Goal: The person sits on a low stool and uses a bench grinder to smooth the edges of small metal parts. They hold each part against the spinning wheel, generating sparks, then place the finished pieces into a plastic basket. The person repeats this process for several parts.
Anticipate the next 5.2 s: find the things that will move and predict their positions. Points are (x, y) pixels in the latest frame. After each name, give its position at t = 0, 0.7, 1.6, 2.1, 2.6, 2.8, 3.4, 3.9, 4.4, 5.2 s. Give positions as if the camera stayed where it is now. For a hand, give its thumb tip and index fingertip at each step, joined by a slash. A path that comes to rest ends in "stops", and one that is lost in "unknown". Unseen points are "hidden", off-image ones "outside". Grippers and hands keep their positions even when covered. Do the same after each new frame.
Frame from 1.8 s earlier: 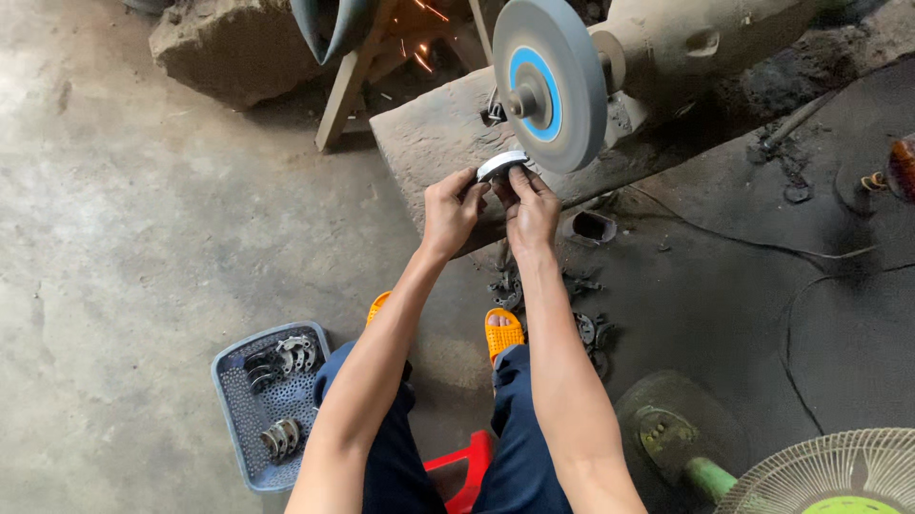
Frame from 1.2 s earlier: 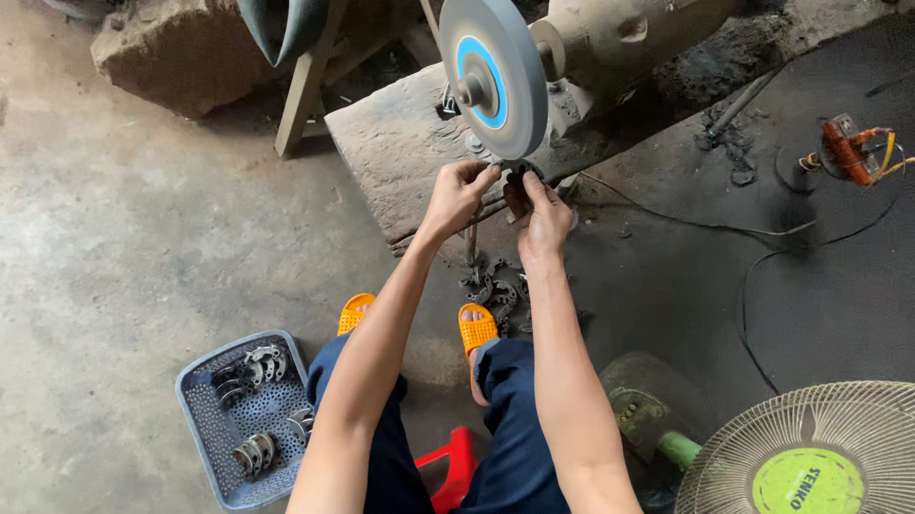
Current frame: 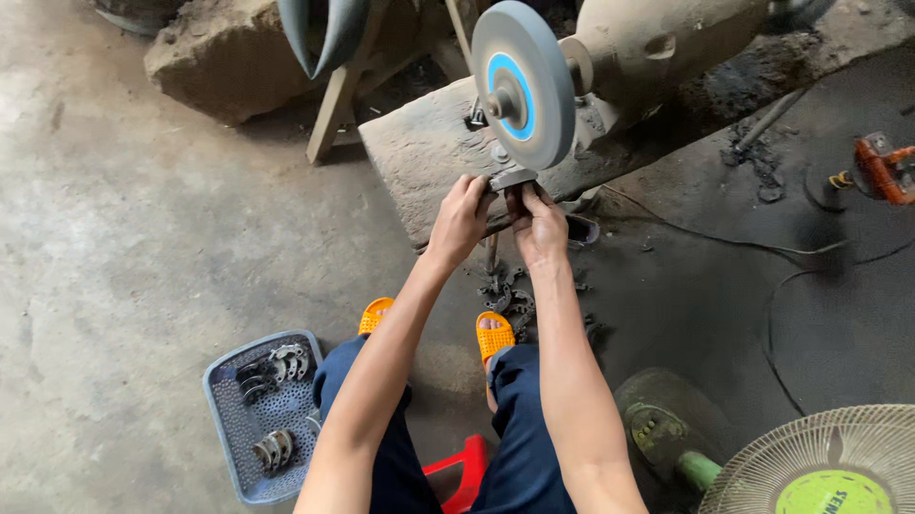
curved metal brake shoe: (510, 180) (520, 173) (482, 296) (448, 438) (440, 446) (440, 440) (503, 334) (511, 173) (511, 167) (495, 169)
left hand: (494, 194)/(488, 180) (504, 186)/(503, 178) (479, 331)/(475, 315) (453, 477)/(448, 464) (439, 501)/(437, 480) (438, 490)/(439, 472) (485, 370)/(483, 348) (497, 186)/(494, 186) (509, 177)/(504, 179) (488, 186)/(485, 183)
right hand: (524, 183)/(526, 180) (538, 177)/(540, 175) (489, 280)/(488, 277) (458, 418)/(457, 413) (452, 418)/(452, 410) (456, 417)/(457, 408) (501, 332)/(496, 322) (529, 176)/(526, 179) (532, 164)/(533, 166) (511, 168)/(509, 169)

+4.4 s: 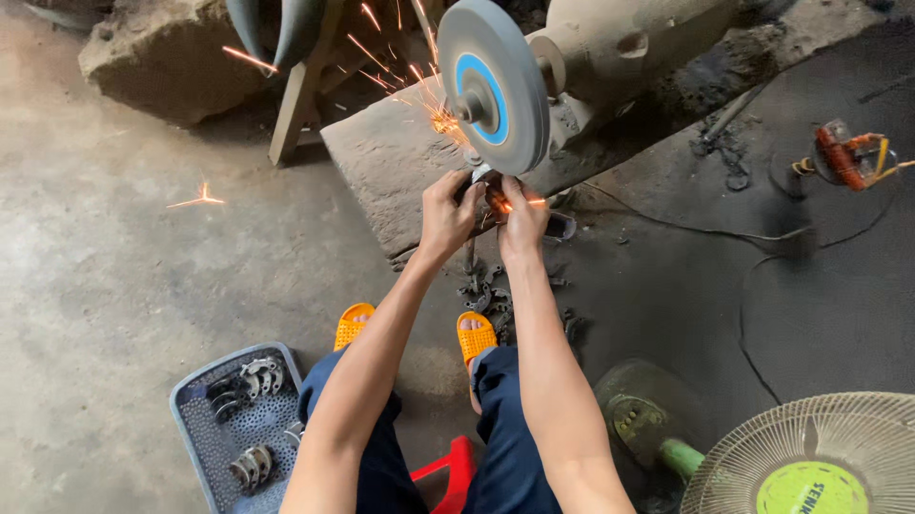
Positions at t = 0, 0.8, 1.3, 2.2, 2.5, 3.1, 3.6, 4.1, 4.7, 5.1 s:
curved metal brake shoe: (483, 173) (466, 174) (478, 181) (453, 176) (475, 181) (470, 175) (472, 177) (476, 185) (492, 185) (459, 223)
left hand: (481, 183)/(476, 186) (460, 194)/(456, 190) (469, 200)/(466, 191) (437, 199)/(432, 193) (464, 205)/(463, 196) (457, 200)/(456, 189) (462, 199)/(460, 188) (454, 203)/(452, 190) (479, 201)/(476, 188) (449, 262)/(442, 248)
right hand: (505, 168)/(506, 170) (483, 172)/(481, 173) (496, 182)/(496, 183) (463, 179)/(463, 180) (490, 184)/(490, 184) (481, 176)/(481, 180) (486, 179)/(485, 181) (486, 191)/(488, 188) (512, 186)/(511, 180) (468, 216)/(468, 211)

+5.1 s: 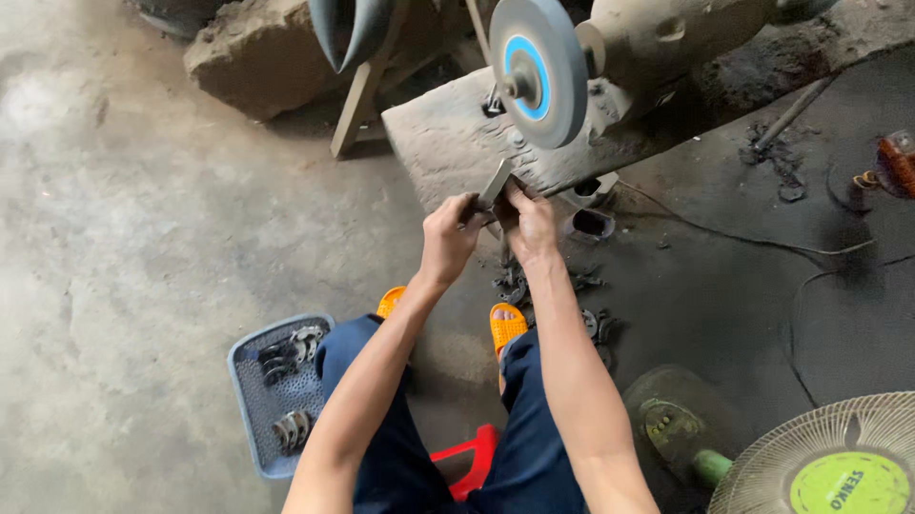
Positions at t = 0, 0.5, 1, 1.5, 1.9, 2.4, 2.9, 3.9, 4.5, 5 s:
curved metal brake shoe: (495, 186) (423, 373) (308, 422) (260, 418) (284, 353) (292, 348) stops
left hand: (483, 211)/(478, 194) (427, 418)/(417, 403) (317, 455)/(309, 448) (277, 425)/(268, 423) (302, 354)/(301, 363) (287, 364)/(277, 362) (297, 366)/(285, 362) (488, 325)/(493, 301) (482, 318)/(481, 292) (483, 324)/(484, 297)
right hand: (504, 177)/(504, 174) (438, 349)/(436, 342) (413, 356)/(410, 352) (513, 301)/(511, 297) (507, 295)/(507, 293) (509, 294)/(510, 292) (509, 293)/(508, 292) (573, 370)/(576, 377) (567, 285)/(574, 279) (541, 284)/(542, 281)

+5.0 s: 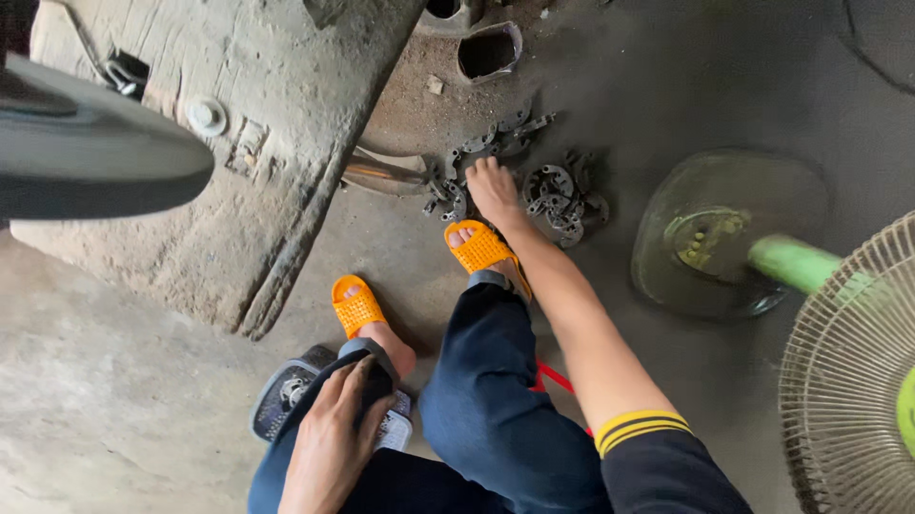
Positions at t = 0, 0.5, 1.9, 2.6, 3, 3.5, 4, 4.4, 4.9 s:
curved metal brake shoe: hidden (583, 166) (197, 188) (188, 189) (204, 187) (198, 196) (182, 210) (204, 184) (155, 234)
left hand: (391, 402)/(373, 358) (385, 425)/(368, 381) (175, 226)/(180, 223) (146, 233)/(154, 236) (172, 228)/(174, 225) (188, 226)/(183, 221) (178, 246)/(177, 247) (181, 223)/(183, 220) (148, 287)/(128, 286)
right hand: (476, 180)/(474, 174) (571, 162)/(578, 152) (235, 152)/(246, 139) (238, 149)/(251, 133) (252, 138)/(265, 125) (222, 155)/(237, 142) (205, 170)/(213, 160) (244, 146)/(255, 133) (179, 205)/(188, 190)

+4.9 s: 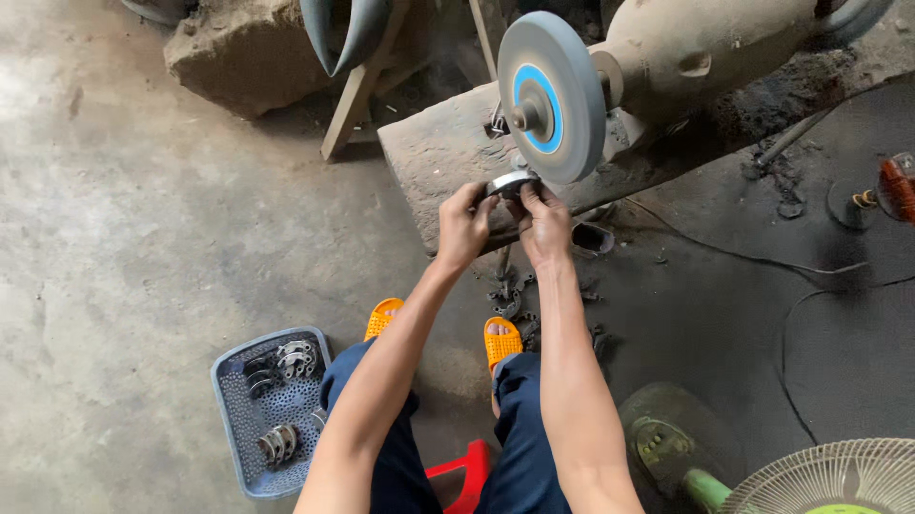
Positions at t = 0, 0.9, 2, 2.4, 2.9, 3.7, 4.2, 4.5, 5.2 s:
curved metal brake shoe: (510, 181) (529, 180) (518, 184) (542, 178) (543, 181) (513, 176) (542, 184) (531, 178) (543, 181)
left hand: (494, 196)/(491, 190) (523, 189)/(520, 182) (505, 200)/(499, 188) (535, 179)/(533, 187) (540, 174)/(538, 179) (498, 185)/(496, 188) (533, 192)/(527, 198) (523, 188)/(518, 196) (537, 182)/(534, 179)
right hand: (523, 179)/(522, 178) (550, 179)/(549, 177) (533, 187)/(532, 185) (567, 177)/(566, 175) (564, 178)/(567, 178) (527, 177)/(528, 176) (560, 177)/(560, 177) (550, 178)/(549, 181) (565, 178)/(567, 178)

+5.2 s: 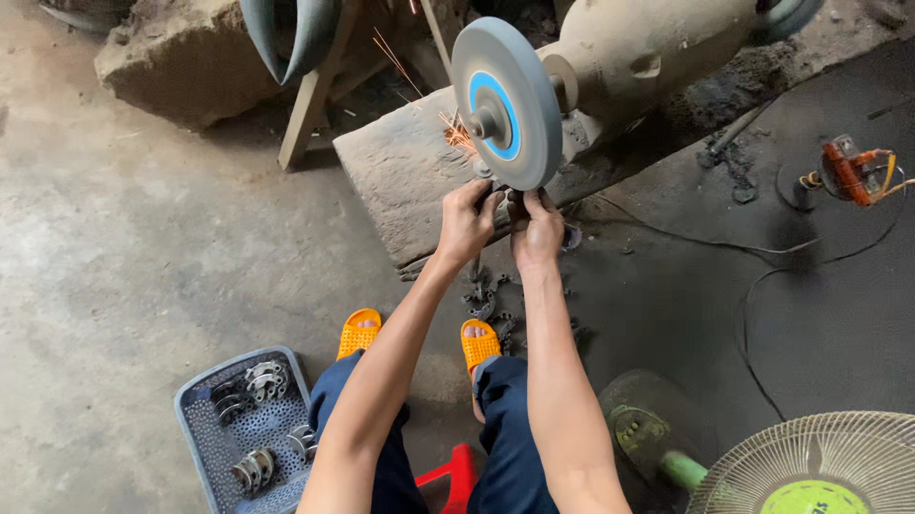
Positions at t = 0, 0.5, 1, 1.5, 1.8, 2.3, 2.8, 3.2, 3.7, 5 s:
curved metal brake shoe: (505, 187) (495, 187) (490, 186) (477, 188) (500, 189) (485, 186) (483, 183) (477, 190) (483, 184) (480, 184)
left hand: (498, 190)/(495, 186) (490, 202)/(484, 209) (482, 205)/(477, 215) (462, 212)/(459, 204) (493, 207)/(489, 198) (480, 202)/(478, 194) (473, 198)/(471, 192) (459, 212)/(457, 200) (473, 209)/(471, 202) (470, 204)/(467, 193)
right hand: (527, 182)/(529, 182) (514, 180)/(512, 184) (507, 181)/(504, 188) (489, 190)/(486, 189) (519, 186)/(519, 186) (506, 182)/(503, 184) (503, 182)/(502, 185) (487, 193)/(488, 192) (498, 184)/(498, 186) (496, 184)/(496, 187)

